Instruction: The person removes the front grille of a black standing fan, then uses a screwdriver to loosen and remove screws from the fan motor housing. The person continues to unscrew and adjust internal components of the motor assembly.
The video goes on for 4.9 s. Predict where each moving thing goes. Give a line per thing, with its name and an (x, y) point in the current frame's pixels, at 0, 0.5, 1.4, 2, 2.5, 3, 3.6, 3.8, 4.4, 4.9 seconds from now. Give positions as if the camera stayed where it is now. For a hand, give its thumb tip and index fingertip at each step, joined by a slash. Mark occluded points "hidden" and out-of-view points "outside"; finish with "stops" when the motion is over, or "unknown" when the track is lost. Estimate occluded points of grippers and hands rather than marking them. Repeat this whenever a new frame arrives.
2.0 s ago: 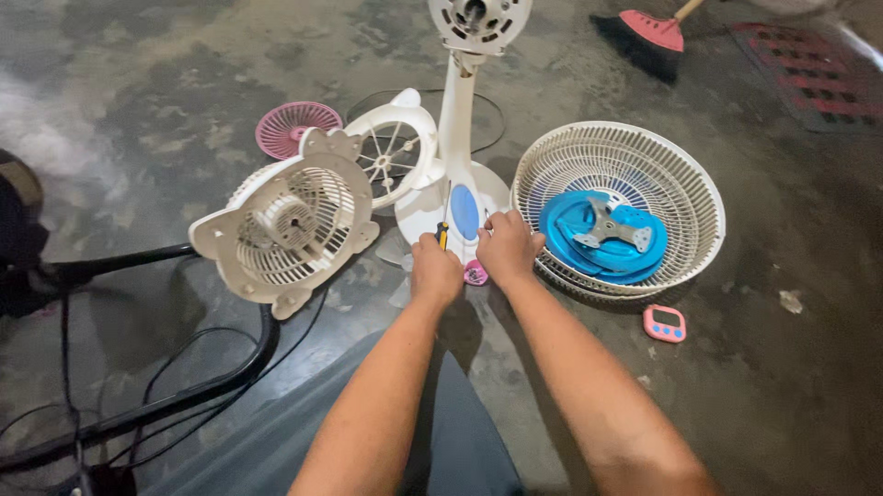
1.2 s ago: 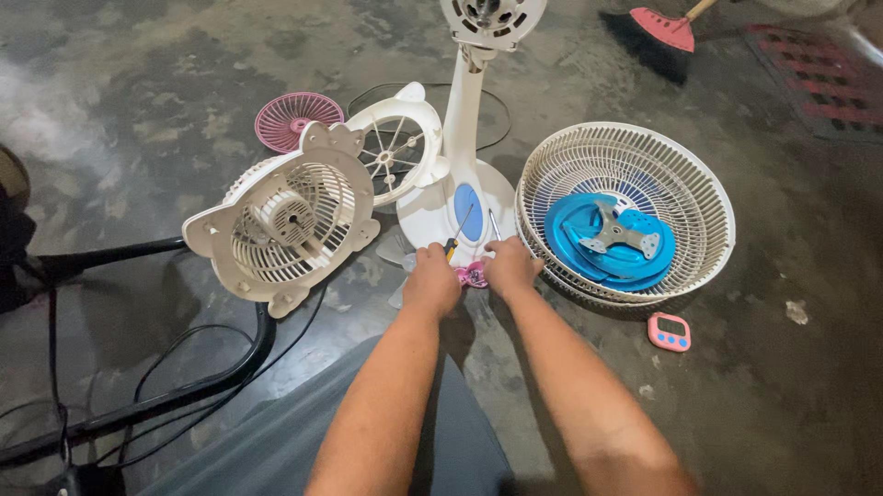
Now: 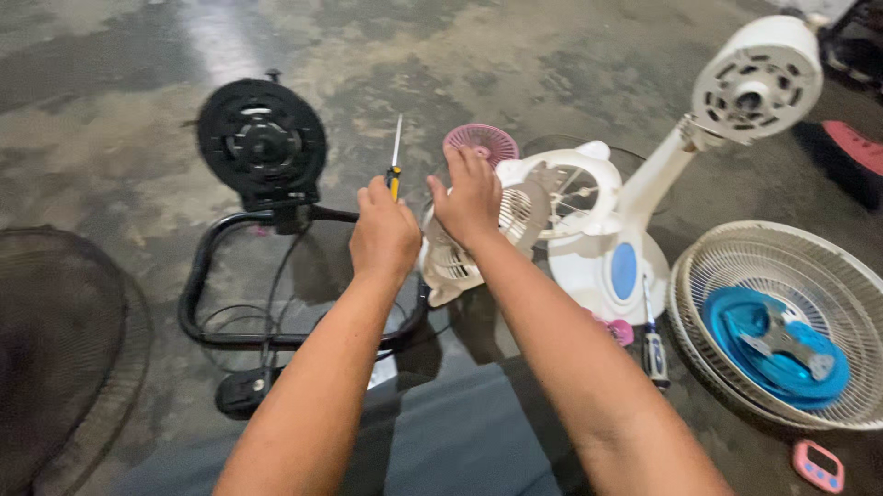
yellow and black screwdriver: (395, 168) (289, 182) (282, 187) hidden hidden hidden (297, 171) (294, 177) hidden hidden
left hand: (402, 201)/(381, 179) (300, 210)/(283, 187) (287, 212)/(273, 203) (291, 181)/(283, 184) (305, 173)/(293, 175) (285, 159)/(275, 180) (308, 196)/(284, 189) (302, 201)/(299, 206) (310, 171)/(292, 177) (314, 174)/(272, 182)
right hand: (431, 183)/(449, 149) (339, 186)/(355, 145) (330, 169)/(341, 147) (328, 171)/(341, 152) (328, 171)/(344, 153) (333, 176)/(346, 154) stops

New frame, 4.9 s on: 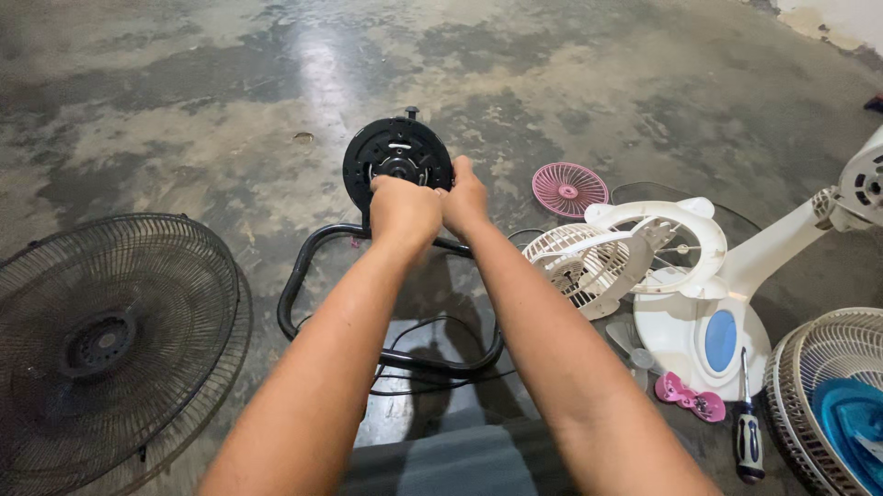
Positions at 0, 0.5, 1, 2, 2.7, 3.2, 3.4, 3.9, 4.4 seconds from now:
left hand: (435, 191)/(391, 193) (433, 210)/(428, 210) (435, 188)/(414, 195) (435, 207)/(430, 210) (431, 192)/(399, 184) (428, 192)/(410, 194) (433, 196)/(421, 209) (431, 186)/(411, 188) (439, 193)/(404, 199)

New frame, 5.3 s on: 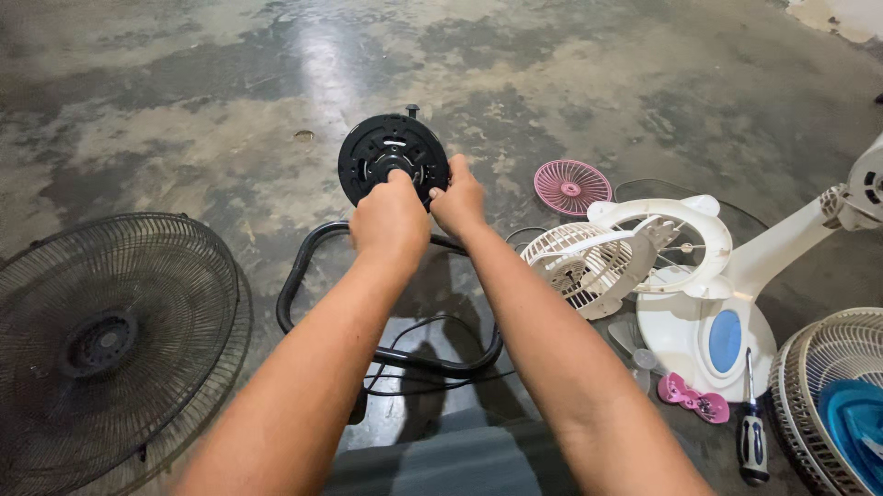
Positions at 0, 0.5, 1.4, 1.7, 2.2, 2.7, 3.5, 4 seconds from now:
left hand: (407, 196)/(396, 191) (424, 199)/(376, 192) (418, 183)/(393, 179) (409, 198)/(392, 196) (396, 210)/(384, 187) (421, 204)/(418, 205) (423, 193)/(389, 192) (399, 199)/(387, 179)

